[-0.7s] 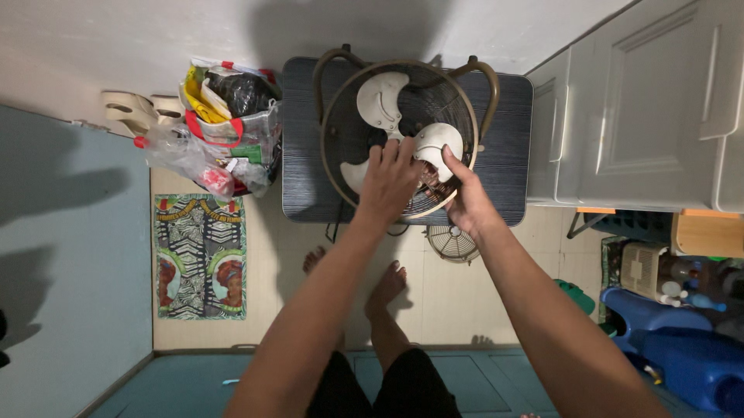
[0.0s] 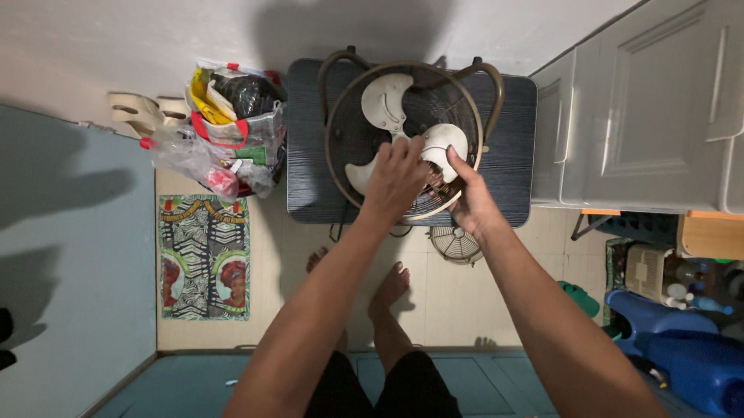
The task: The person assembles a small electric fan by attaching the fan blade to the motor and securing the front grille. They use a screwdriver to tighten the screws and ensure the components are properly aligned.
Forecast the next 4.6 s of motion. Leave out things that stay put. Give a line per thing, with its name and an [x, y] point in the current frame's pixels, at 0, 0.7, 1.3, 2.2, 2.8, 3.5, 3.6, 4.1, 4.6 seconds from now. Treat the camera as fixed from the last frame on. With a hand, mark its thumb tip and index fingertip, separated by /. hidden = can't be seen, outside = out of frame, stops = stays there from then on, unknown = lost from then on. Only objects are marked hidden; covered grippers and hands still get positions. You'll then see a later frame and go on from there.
left hand: [417, 168]/[410, 173] [418, 170]/[410, 174] [416, 171]/[409, 174] [417, 172]/[411, 173] [420, 172]/[415, 164] [414, 175]/[419, 167] [414, 178]/[417, 170] [406, 182]/[413, 173] [402, 182]/[414, 173]
right hand: [452, 149]/[434, 156] [451, 150]/[432, 159] [449, 149]/[431, 159] [452, 149]/[434, 157] [447, 156]/[435, 161] [447, 158]/[424, 159] [444, 159]/[420, 165] stops

